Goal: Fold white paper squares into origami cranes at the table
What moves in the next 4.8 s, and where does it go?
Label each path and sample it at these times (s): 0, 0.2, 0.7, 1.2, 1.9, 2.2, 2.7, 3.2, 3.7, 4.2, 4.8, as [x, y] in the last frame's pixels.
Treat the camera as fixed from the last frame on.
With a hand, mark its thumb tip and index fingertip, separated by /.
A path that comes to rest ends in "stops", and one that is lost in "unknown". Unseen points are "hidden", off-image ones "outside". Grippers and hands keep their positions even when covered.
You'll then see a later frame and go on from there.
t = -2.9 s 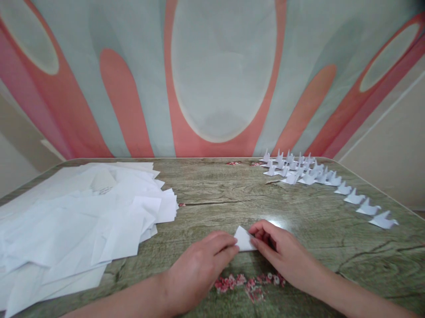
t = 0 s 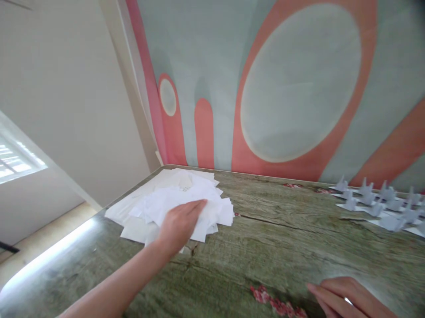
white paper square: hidden hidden hidden hidden [303, 264] [299, 260] [300, 256] [297, 255] stops
left hand: [197, 215]/[208, 204] [168, 208]/[178, 197] [192, 245]/[202, 217] [197, 221]/[208, 214] [294, 275]/[300, 277] [296, 276]/[294, 278] [283, 260]/[299, 257] [285, 262]/[295, 262] [284, 261]/[295, 260] [283, 260]/[296, 258] [282, 257]/[294, 256]

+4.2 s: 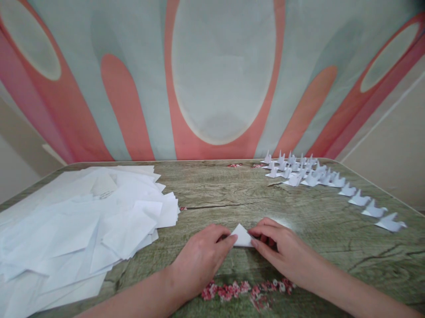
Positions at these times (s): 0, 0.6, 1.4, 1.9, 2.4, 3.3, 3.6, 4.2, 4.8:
right hand: [255, 241]/[250, 244] [252, 239]/[248, 239] [257, 237]/[243, 230] [255, 242]/[243, 225] [256, 249]/[243, 231] [255, 249]/[241, 233] [253, 251]/[237, 241] [253, 247]/[235, 241] [254, 246]/[237, 240]

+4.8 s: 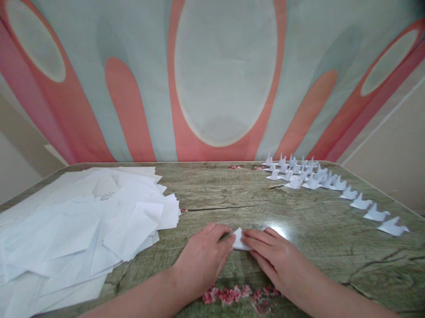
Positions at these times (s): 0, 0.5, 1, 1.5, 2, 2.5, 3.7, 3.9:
white paper square: [238, 240] [237, 237] [238, 237] [242, 242] [239, 239] [239, 238] [242, 232] [240, 233]
left hand: [229, 249]/[237, 241] [235, 256]/[237, 244] [245, 277]/[237, 242] [245, 282]/[236, 240] [244, 279]/[237, 241] [250, 291]/[239, 250] [230, 238]/[233, 227] [236, 244]/[234, 228]
right hand: [256, 249]/[238, 243] [252, 261]/[237, 244] [251, 270]/[239, 245] [256, 285]/[255, 255] [254, 270]/[243, 251] [254, 271]/[244, 253] [254, 244]/[251, 222] [252, 241]/[247, 231]

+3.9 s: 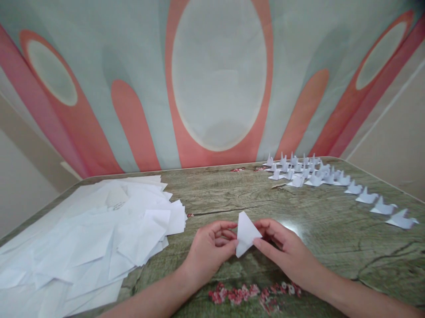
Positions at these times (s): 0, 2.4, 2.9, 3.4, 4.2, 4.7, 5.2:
white paper square: [246, 234] [79, 232] stops
white paper square: hidden [139, 244] [198, 238] [244, 242] [248, 237] [249, 239] [250, 239]
left hand: [241, 244]/[238, 230] [137, 250]/[134, 226] [193, 230]/[190, 215] [242, 232]/[237, 220] [246, 238]/[244, 233] [250, 239]/[249, 237] [249, 238]/[248, 239]

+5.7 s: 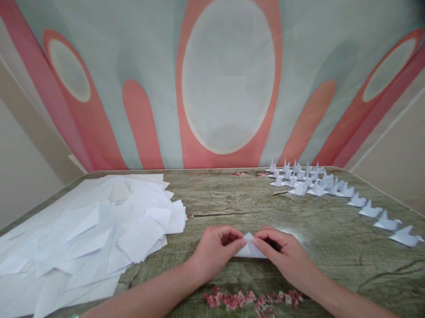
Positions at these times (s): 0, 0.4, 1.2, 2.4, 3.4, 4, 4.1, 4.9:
white paper square: [249, 247] [250, 248] [250, 248] [256, 234] [253, 231] [257, 235] [257, 235] [252, 235]
left hand: [248, 244]/[247, 245] [249, 245]/[248, 246] [249, 245]/[247, 239] [260, 275]/[258, 242] [260, 276]/[257, 243] [259, 276]/[257, 245] [259, 277]/[257, 245] [249, 270]/[241, 242]
right hand: [255, 240]/[253, 249] [254, 241]/[251, 245] [254, 238]/[250, 246] [257, 227]/[253, 224] [263, 256]/[255, 244] [284, 250]/[282, 256] [280, 244]/[275, 248] [274, 246]/[263, 239]

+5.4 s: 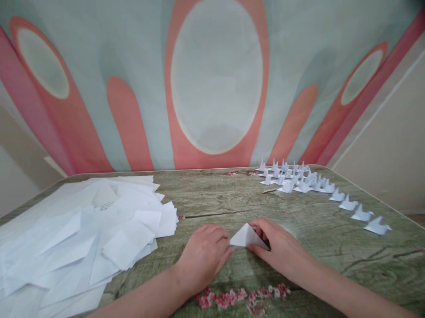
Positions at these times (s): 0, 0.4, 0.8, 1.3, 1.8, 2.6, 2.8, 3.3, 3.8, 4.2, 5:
white paper square: [247, 237] [241, 237] [239, 245] [238, 233] stops
left hand: [232, 250]/[233, 245] [231, 254]/[240, 236] [225, 250]/[235, 252] [226, 246]/[229, 248] [232, 247]/[229, 245] [229, 244]/[235, 233] [232, 248]/[238, 232] [240, 263]/[241, 238] [219, 258]/[239, 238] [225, 253]/[240, 243] [228, 242]/[236, 235]
right hand: [255, 243]/[252, 232] [250, 249]/[245, 253] [254, 249]/[240, 247] [255, 240]/[243, 240] [252, 239]/[244, 241] [244, 230]/[241, 235] [243, 230]/[239, 229] [243, 230]/[241, 226] [245, 234]/[243, 235] [247, 240]/[249, 249] [244, 231]/[241, 232]

